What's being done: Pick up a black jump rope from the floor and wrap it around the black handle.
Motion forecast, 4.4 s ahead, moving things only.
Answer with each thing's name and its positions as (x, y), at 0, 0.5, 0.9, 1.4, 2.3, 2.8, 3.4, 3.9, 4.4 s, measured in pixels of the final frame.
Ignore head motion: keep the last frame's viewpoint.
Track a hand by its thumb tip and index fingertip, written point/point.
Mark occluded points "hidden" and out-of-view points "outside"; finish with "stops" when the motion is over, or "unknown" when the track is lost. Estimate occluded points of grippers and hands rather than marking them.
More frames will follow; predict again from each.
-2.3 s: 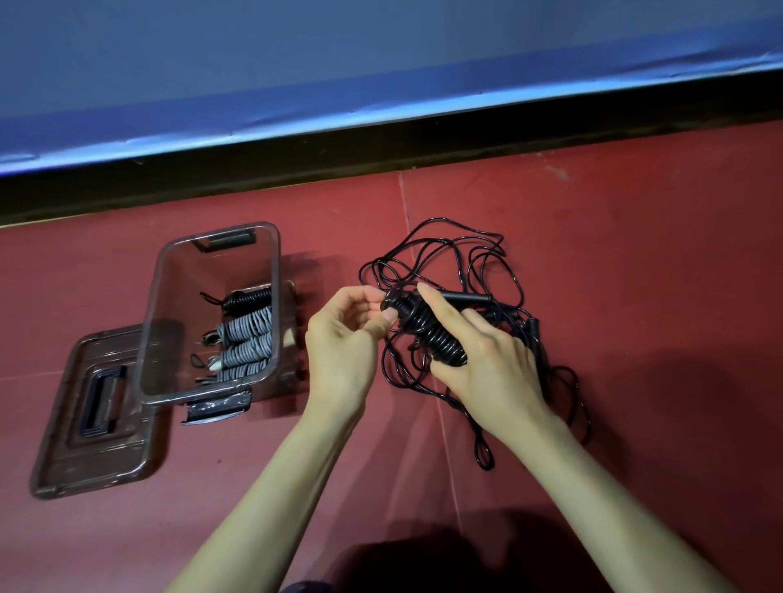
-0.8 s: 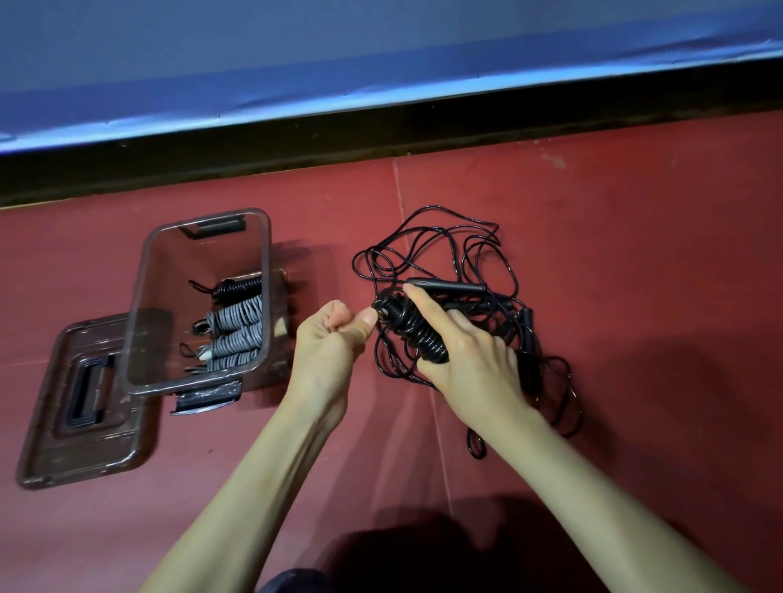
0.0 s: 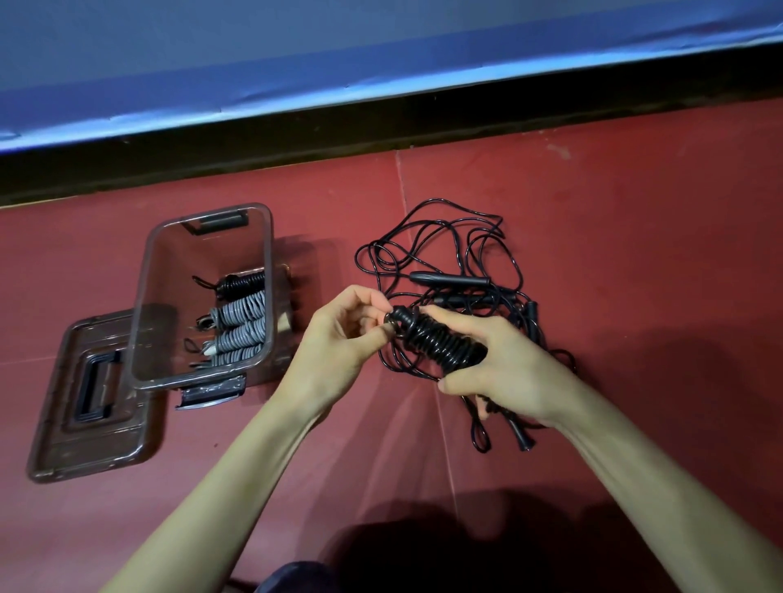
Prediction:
black jump rope: (438, 341) (460, 367) (461, 360) (460, 366) (469, 383) (468, 392) (466, 399) (460, 367) (423, 346)
left hand: (394, 326)/(389, 314) (403, 344)/(412, 326) (401, 333)/(411, 329) (394, 345)/(380, 325) (411, 357)/(411, 345) (417, 341)/(416, 342) (419, 369)/(416, 361) (382, 308)/(382, 312) (347, 324)/(349, 309)
right hand: (441, 385)/(407, 302) (455, 409)/(415, 333) (452, 401)/(416, 341) (461, 403)/(429, 375) (480, 409)/(442, 389) unknown

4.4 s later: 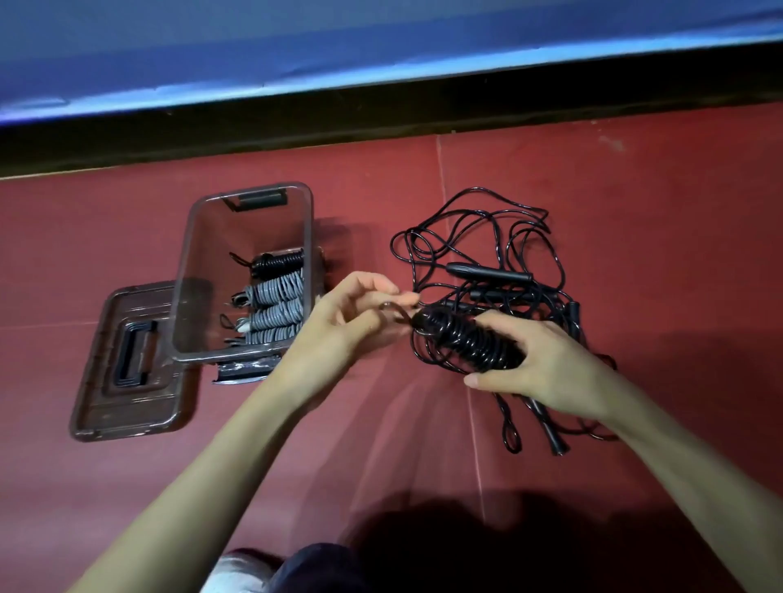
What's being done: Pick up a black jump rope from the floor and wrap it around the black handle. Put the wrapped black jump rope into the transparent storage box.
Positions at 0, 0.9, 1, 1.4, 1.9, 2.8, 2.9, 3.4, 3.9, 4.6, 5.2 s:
black jump rope: (467, 340) (265, 235) (281, 230) (303, 245) (291, 219) (260, 219) stops
black jump rope: (492, 282) (492, 282) (492, 282) (492, 282) (492, 282) (475, 306) (478, 310) (458, 293) (451, 292) (465, 266) (465, 226)
left hand: (393, 312)/(397, 297) (222, 246)/(220, 209) (241, 240)/(236, 212) (246, 245)/(258, 234) (254, 193)/(258, 193) (438, 298)/(452, 288) (441, 307)/(451, 290) (390, 275)/(384, 281) (369, 287)/(360, 293) (403, 238)/(411, 238) (405, 188)/(417, 200)
right hand: (462, 381)/(458, 341) (280, 268)/(290, 198) (291, 271)/(306, 217) (303, 270)/(315, 269) (330, 220)/(323, 221) (493, 319)/(499, 286) (487, 336)/(499, 292) (487, 331)/(498, 313) (517, 278)/(514, 272) (540, 271)/(548, 254) (538, 198)/(480, 251)

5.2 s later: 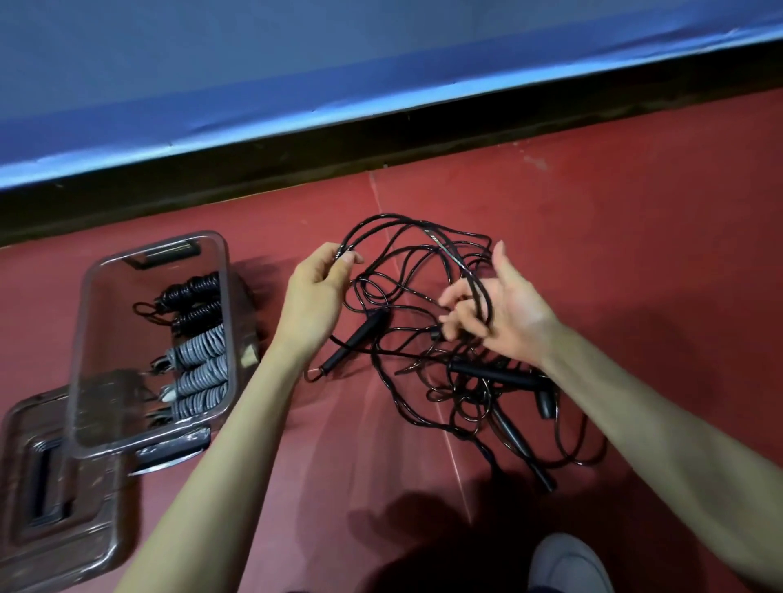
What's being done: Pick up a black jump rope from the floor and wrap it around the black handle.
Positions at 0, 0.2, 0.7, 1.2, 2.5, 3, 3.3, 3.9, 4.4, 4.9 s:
black jump rope: (416, 275) (393, 265) (390, 208) outside hidden hidden hidden outside outside (197, 39)
left hand: (346, 252)/(362, 263) (291, 253)/(306, 262) (306, 264)/(314, 273) (217, 26)/(236, 56) unknown
right hand: (485, 245)/(437, 307) (465, 293)/(480, 301) (480, 168)/(487, 183) outside outside unknown

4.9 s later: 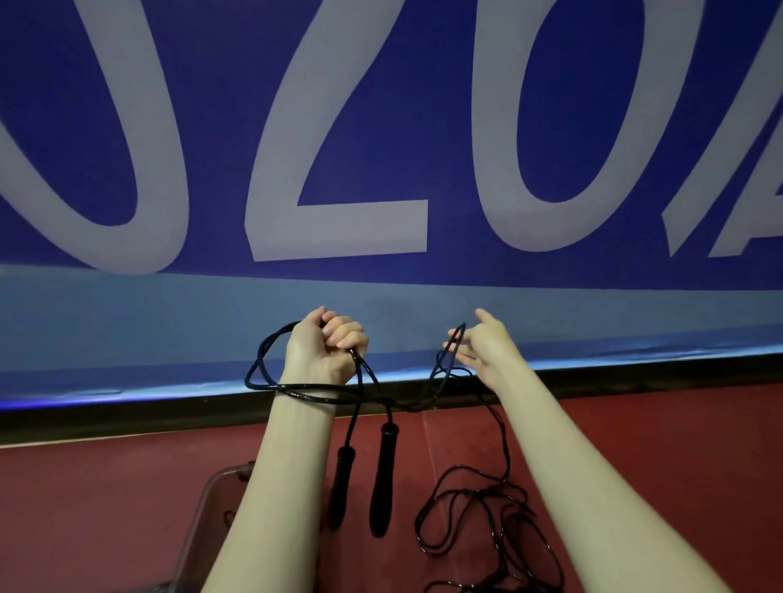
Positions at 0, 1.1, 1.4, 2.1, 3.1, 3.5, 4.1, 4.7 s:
black jump rope: (373, 397) (380, 363) (394, 359) (458, 324) (493, 324) (481, 276) (485, 270) (492, 274)
left hand: (331, 308)/(324, 322) (302, 281)/(320, 309) (323, 287)/(342, 301) (399, 346)/(412, 350) (423, 371)/(433, 395) (440, 308)/(442, 337) (413, 281)/(417, 313) (414, 340)/(410, 366)
right hand: (469, 341)/(478, 313) (398, 421)/(422, 431) (418, 417)/(424, 423) (452, 349)/(458, 360) (470, 321)/(472, 332) (460, 277)/(459, 288) (459, 286)/(459, 287) (481, 283)/(480, 283)

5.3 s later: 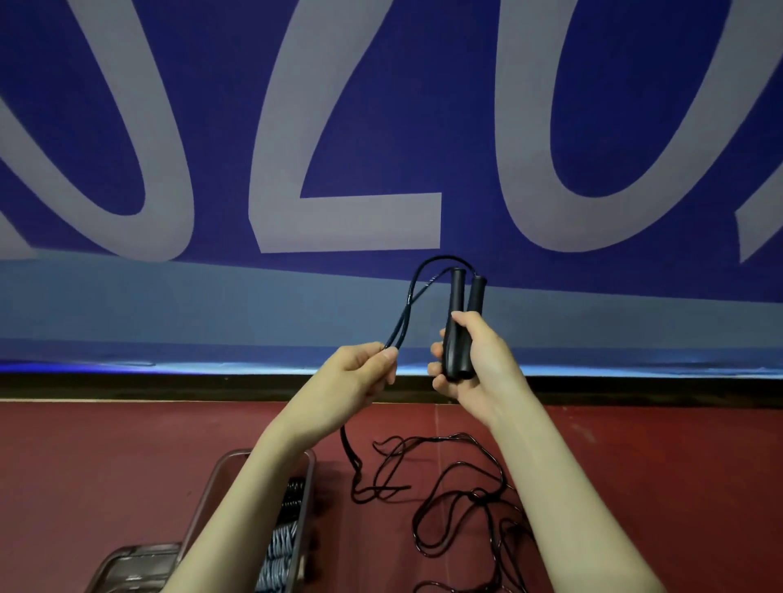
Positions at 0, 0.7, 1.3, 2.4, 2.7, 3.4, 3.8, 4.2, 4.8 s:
black jump rope: (461, 315) (496, 313) (415, 345) (388, 365) (376, 360) (376, 365) (384, 363) (410, 339) (408, 382)
left hand: (395, 346)/(387, 383) (405, 401)/(379, 432) (351, 323)/(365, 305) (362, 317)/(349, 343) (337, 312)/(327, 337) (342, 316)/(329, 342) (345, 310)/(346, 342) (351, 365)/(346, 386) (368, 341)/(390, 352)
right hand: (448, 316)/(440, 335) (466, 311)/(477, 322) (407, 388)/(419, 385) (396, 404)/(399, 368) (397, 397)/(387, 345) (391, 399)/(386, 388) (397, 395)/(395, 397) (414, 363)/(411, 366) (437, 427)/(435, 398)

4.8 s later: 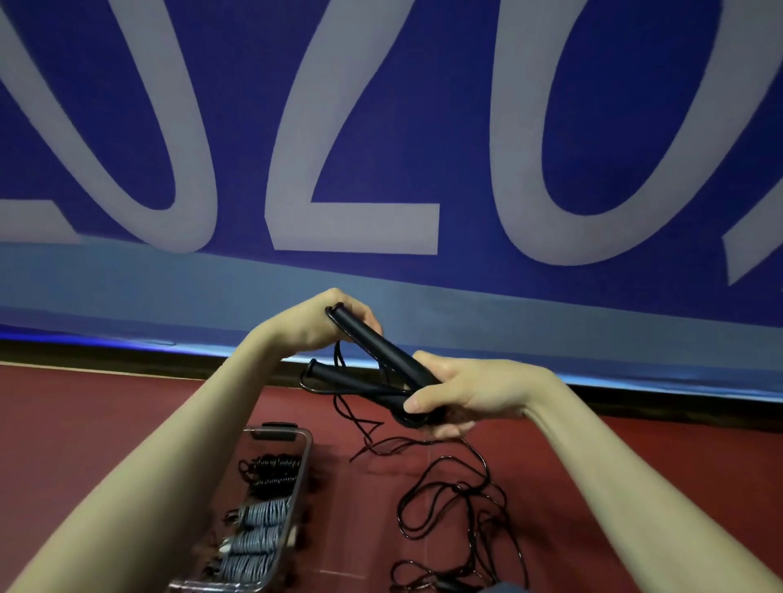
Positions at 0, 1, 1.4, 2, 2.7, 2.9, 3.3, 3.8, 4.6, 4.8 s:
black jump rope: (385, 373) (422, 341) (433, 291) (446, 275) (414, 344) (409, 400) (410, 360) (428, 284) (423, 271) (428, 298)
left hand: (356, 335)/(374, 347) (403, 321)/(384, 332) (413, 312)/(390, 344) (422, 315)/(418, 350) (397, 347)/(406, 356) (406, 380)/(403, 380) (403, 340)/(397, 349) (419, 297)/(415, 334) (401, 280)/(404, 312) (427, 309)/(422, 327)
right hand: (403, 412)/(405, 388) (437, 361)/(458, 350) (468, 307)/(477, 297) (450, 300)/(451, 298) (439, 362)/(400, 358) (442, 409)/(430, 403) (424, 371)/(437, 361) (434, 311)/(442, 307) (442, 294)/(417, 293) (451, 318)/(416, 313)

